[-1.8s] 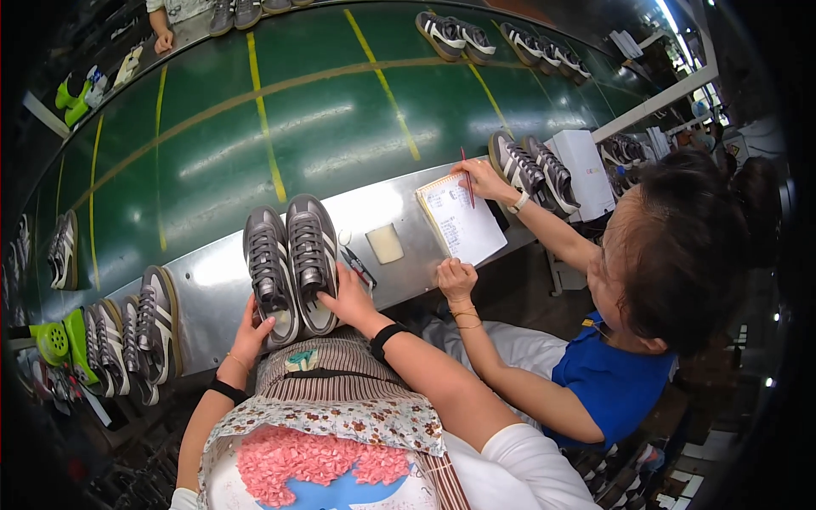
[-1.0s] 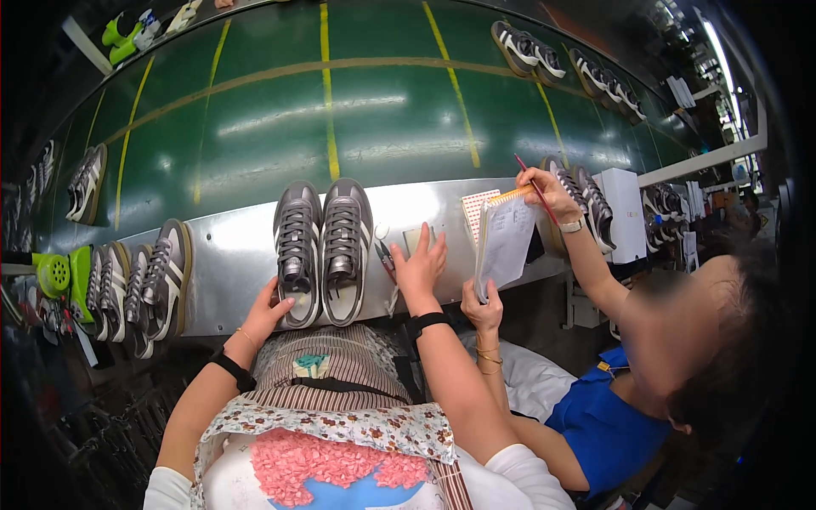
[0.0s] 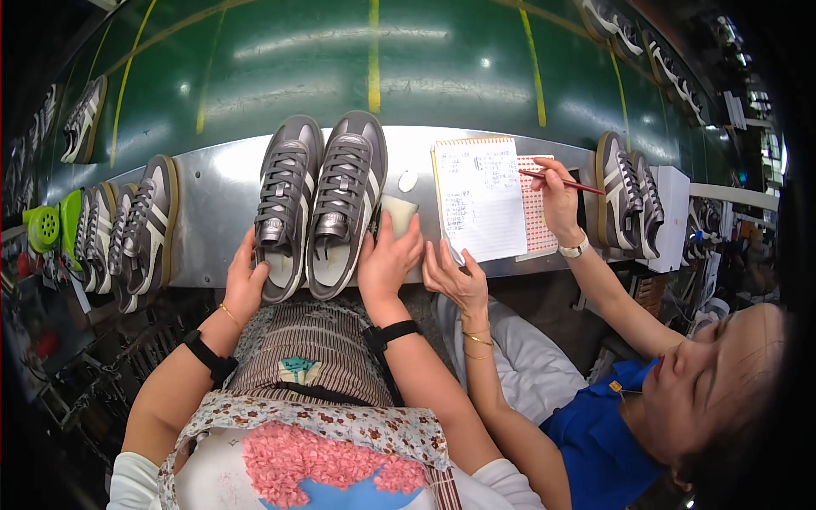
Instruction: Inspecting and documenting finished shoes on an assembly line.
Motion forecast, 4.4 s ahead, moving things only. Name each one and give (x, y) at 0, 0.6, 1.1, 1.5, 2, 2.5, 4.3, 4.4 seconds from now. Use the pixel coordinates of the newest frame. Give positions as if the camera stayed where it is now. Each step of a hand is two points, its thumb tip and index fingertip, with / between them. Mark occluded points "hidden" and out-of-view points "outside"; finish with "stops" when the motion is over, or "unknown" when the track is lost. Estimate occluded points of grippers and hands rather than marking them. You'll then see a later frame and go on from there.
left hand: (263, 266)/(252, 230) (266, 261)/(255, 223) (272, 256)/(259, 224) (274, 255)/(262, 225) (273, 254)/(259, 227) (273, 254)/(261, 228) (277, 248)/(271, 232) (276, 246)/(271, 232)

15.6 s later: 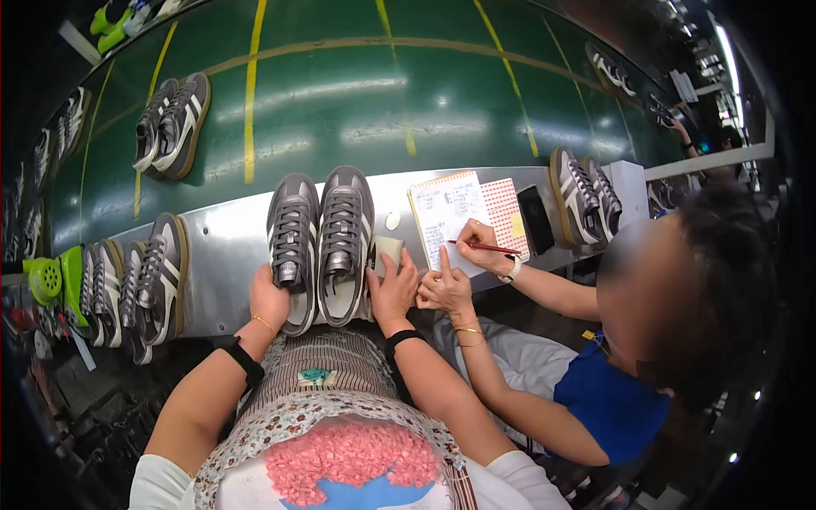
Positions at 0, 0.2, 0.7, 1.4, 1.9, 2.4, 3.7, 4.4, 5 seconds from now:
grey sneaker with white stripes: (293, 250) (296, 242) (298, 228) (303, 237) (302, 243) (298, 244) (275, 265) (256, 266) (233, 257)
grey sneaker with white stripes: (344, 244) (344, 244) (344, 244) (344, 244) (344, 244) (344, 244) (352, 260) (327, 261) (295, 251)
left hand: (281, 287)/(275, 269) (288, 284)/(281, 266) (298, 265)/(290, 246) (295, 280)/(283, 261) (293, 286)/(281, 264) (294, 289)/(280, 267) (266, 296)/(282, 289) (253, 304)/(267, 295) (233, 319)/(212, 272)
right hand: (374, 271)/(387, 255) (389, 277)/(403, 264) (376, 425)/(380, 426) (355, 433)/(352, 430) (363, 437)/(362, 433) (357, 422)/(352, 419) (362, 307)/(360, 273) (331, 317)/(327, 283) (309, 316)/(311, 276)

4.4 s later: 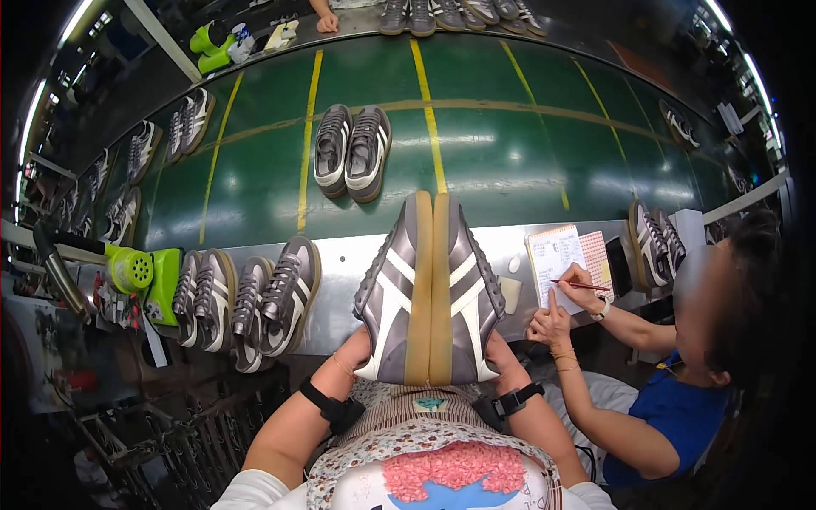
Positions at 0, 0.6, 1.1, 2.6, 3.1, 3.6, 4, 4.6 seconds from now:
grey sneaker with white stripes: (395, 293) (379, 282) (375, 297) (375, 321) (378, 350) (376, 354) (371, 362) (369, 383)
grey sneaker with white stripes: (465, 293) (439, 283) (434, 298) (436, 329) (431, 353) (438, 339) (433, 359) (427, 355)
left hand: (389, 327)/(400, 321) (367, 338)/(356, 293) (356, 323)/(344, 294) (360, 313)/(383, 312) (377, 347)/(378, 313) (360, 337)/(384, 313) (361, 324)/(381, 309) (377, 343)/(387, 333)
right hand: (467, 341)/(462, 313) (445, 340)/(457, 303) (481, 313)/(478, 305) (465, 322)/(432, 317) (437, 354)/(447, 327) (395, 404)/(389, 363) (399, 388)/(399, 340) (376, 425)/(397, 402)

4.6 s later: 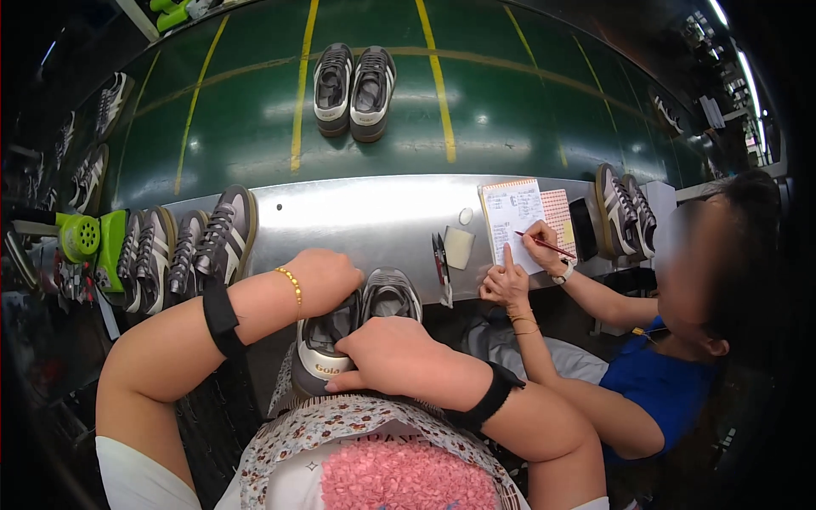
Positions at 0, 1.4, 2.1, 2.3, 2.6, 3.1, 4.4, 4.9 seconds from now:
grey sneaker with white stripes: (324, 342) (335, 347) (341, 339) (343, 337) (344, 337) (343, 335) (327, 227) (327, 227)
grey sneaker with white stripes: (390, 306) (404, 309) (403, 313) (404, 311) (405, 310) (403, 309) (383, 227) (385, 233)
left hand: (332, 296)/(342, 285) (384, 298)/(394, 290) (391, 289)/(399, 280) (392, 287)/(400, 277) (395, 284)/(401, 275) (399, 282)/(403, 274) (381, 251)/(386, 243) (310, 279)/(307, 260)
right hand: (334, 391)/(356, 363) (340, 388)/(364, 362) (347, 390)/(371, 364) (350, 389)/(373, 363) (351, 389)/(374, 361) (356, 389)/(375, 360) (397, 269)/(412, 244) (398, 272)/(413, 247)

